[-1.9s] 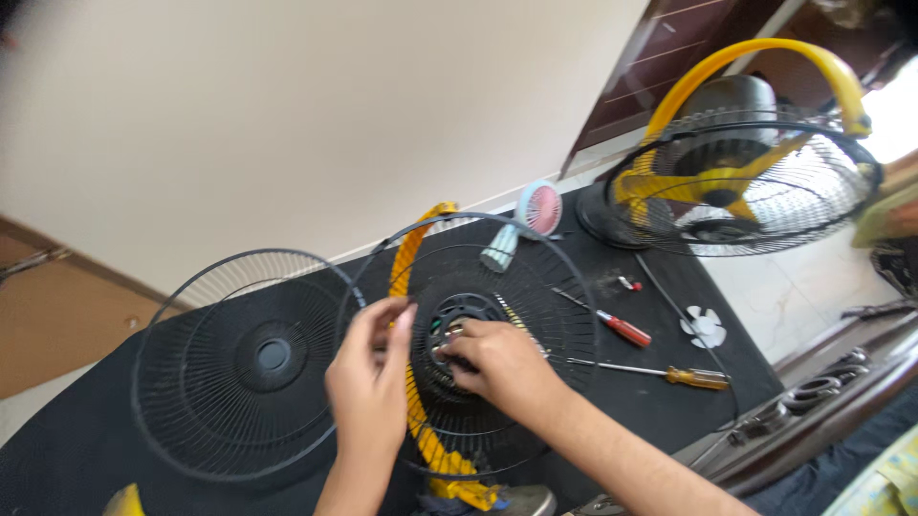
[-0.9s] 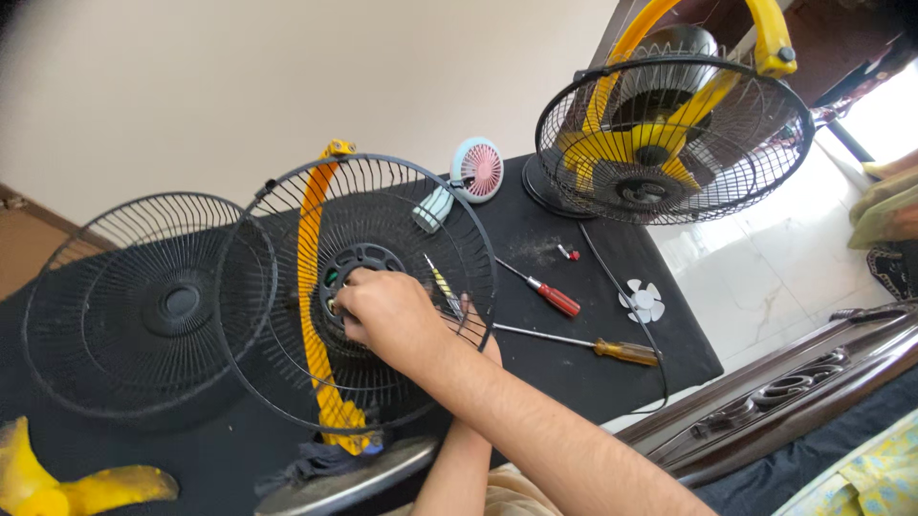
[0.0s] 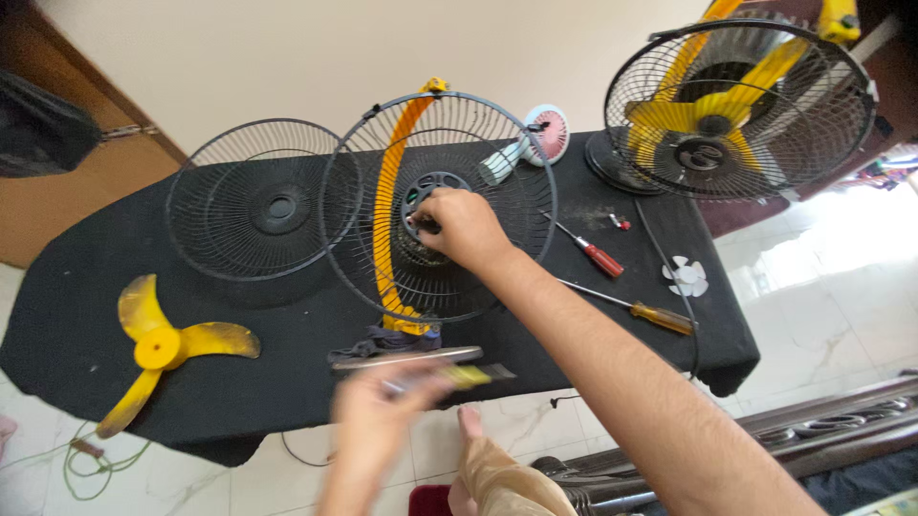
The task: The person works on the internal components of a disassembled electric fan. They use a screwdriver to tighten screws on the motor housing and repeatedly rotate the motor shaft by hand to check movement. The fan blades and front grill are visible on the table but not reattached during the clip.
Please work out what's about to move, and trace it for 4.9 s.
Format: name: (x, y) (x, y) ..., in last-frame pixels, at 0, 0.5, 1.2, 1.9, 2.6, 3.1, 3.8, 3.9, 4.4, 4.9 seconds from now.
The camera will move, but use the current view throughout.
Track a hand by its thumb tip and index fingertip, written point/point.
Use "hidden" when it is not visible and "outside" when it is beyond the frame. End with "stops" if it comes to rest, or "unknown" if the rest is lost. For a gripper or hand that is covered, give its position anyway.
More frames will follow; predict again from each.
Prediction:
yellow tester screwdriver with clear handle: (452, 378) (359, 210) (367, 208) (368, 209) (367, 207) (379, 207) hidden hidden hidden hidden
left hand: (437, 379)/(434, 364) (351, 206)/(340, 192) (361, 208)/(355, 191) (367, 212)/(360, 193) (372, 212)/(362, 194) (383, 209)/(365, 206) (390, 218)/(395, 196) (383, 229)/(393, 199) (386, 223)/(395, 167) (393, 214)/(397, 164)
right hand: (421, 233)/(417, 219) (418, 246)/(411, 228) (414, 249)/(409, 229) (415, 250)/(410, 230) (416, 252)/(410, 232) (414, 249)/(409, 228) (412, 258)/(417, 237) stops

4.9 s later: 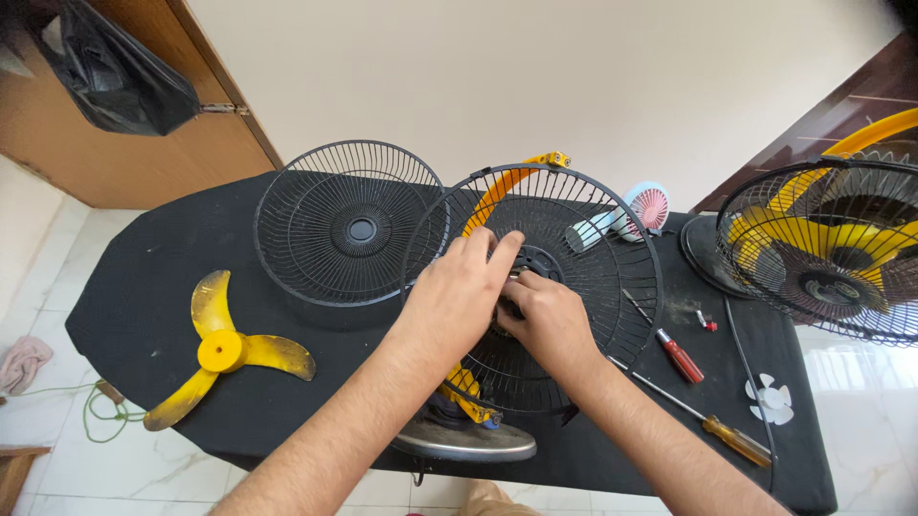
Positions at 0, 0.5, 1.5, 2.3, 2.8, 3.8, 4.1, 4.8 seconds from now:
yellow tester screwdriver with clear handle: hidden hidden (490, 304) (502, 321) (512, 334) (524, 351) (525, 355) (517, 352)
black rear fan grill with open hub: (531, 288) (532, 287) (527, 291) (517, 297) (521, 305) stops
left hand: (495, 280)/(512, 232) (496, 293)/(553, 221) (497, 324)/(485, 300) (499, 314)/(487, 292) (495, 301)/(478, 294) (495, 316)/(481, 267) (488, 301)/(485, 267) (481, 300)/(477, 288)
right hand: (499, 313)/(505, 297) (500, 313)/(506, 294) (502, 310)/(505, 256) (510, 305)/(504, 280) (515, 318)/(511, 299) (515, 332)/(508, 314) (517, 339)/(506, 316) (509, 331)/(502, 315)

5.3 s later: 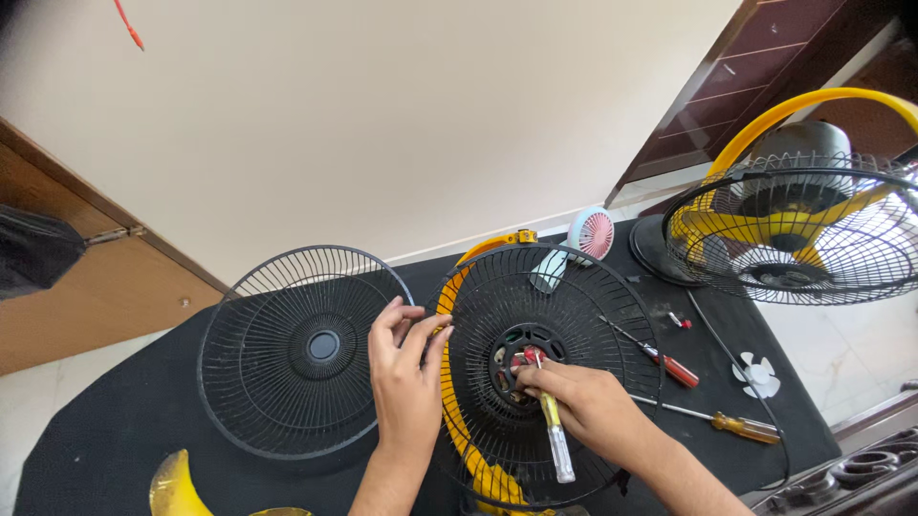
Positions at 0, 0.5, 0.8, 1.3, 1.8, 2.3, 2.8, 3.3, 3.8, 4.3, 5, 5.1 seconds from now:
yellow tester screwdriver with clear handle: (552, 417) (550, 416) (551, 415) (527, 414) (530, 412) (523, 402) (528, 403) (528, 401) (526, 402) (525, 399) (527, 407) (528, 409)
left hand: (449, 336)/(447, 323) (442, 307)/(438, 296) (438, 300)/(435, 290) (442, 297)/(439, 288) (449, 291)/(445, 282) (450, 288)/(446, 279) (471, 317)/(467, 303) (500, 358)/(495, 347) (501, 351)/(497, 343) (500, 348)/(493, 335) (500, 369)/(498, 336) (499, 364)/(497, 338)
right hand: (535, 398)/(525, 382) (536, 399)/(520, 376) (538, 398)/(523, 377) (520, 399)/(523, 378) (521, 395)/(524, 376) (517, 388)/(524, 366) (533, 387)/(527, 371) (533, 385)/(526, 365) (533, 387)/(525, 364) (533, 385)/(523, 362) (532, 390)/(524, 366) (534, 392)/(524, 369)

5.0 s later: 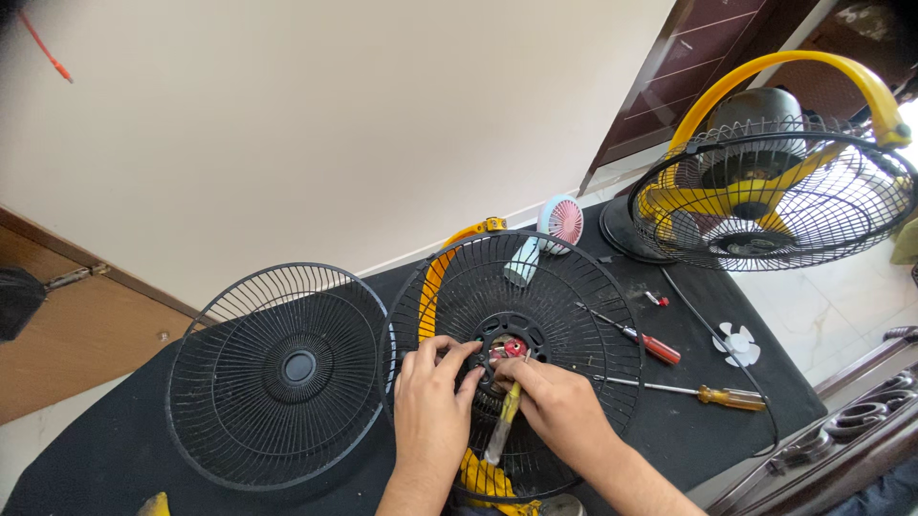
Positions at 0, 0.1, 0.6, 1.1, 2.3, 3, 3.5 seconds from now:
left hand: (478, 373)/(473, 340) (476, 368)/(472, 342) (475, 372)/(474, 344) (477, 372)/(474, 349) (394, 353)/(415, 345) (370, 395)/(386, 371) (491, 405)/(483, 370)
right hand: (514, 390)/(502, 367) (516, 392)/(502, 371) (520, 395)/(504, 378) (504, 402)/(504, 377) (504, 408)/(506, 376) (515, 403)/(508, 375) (518, 401)/(509, 374)

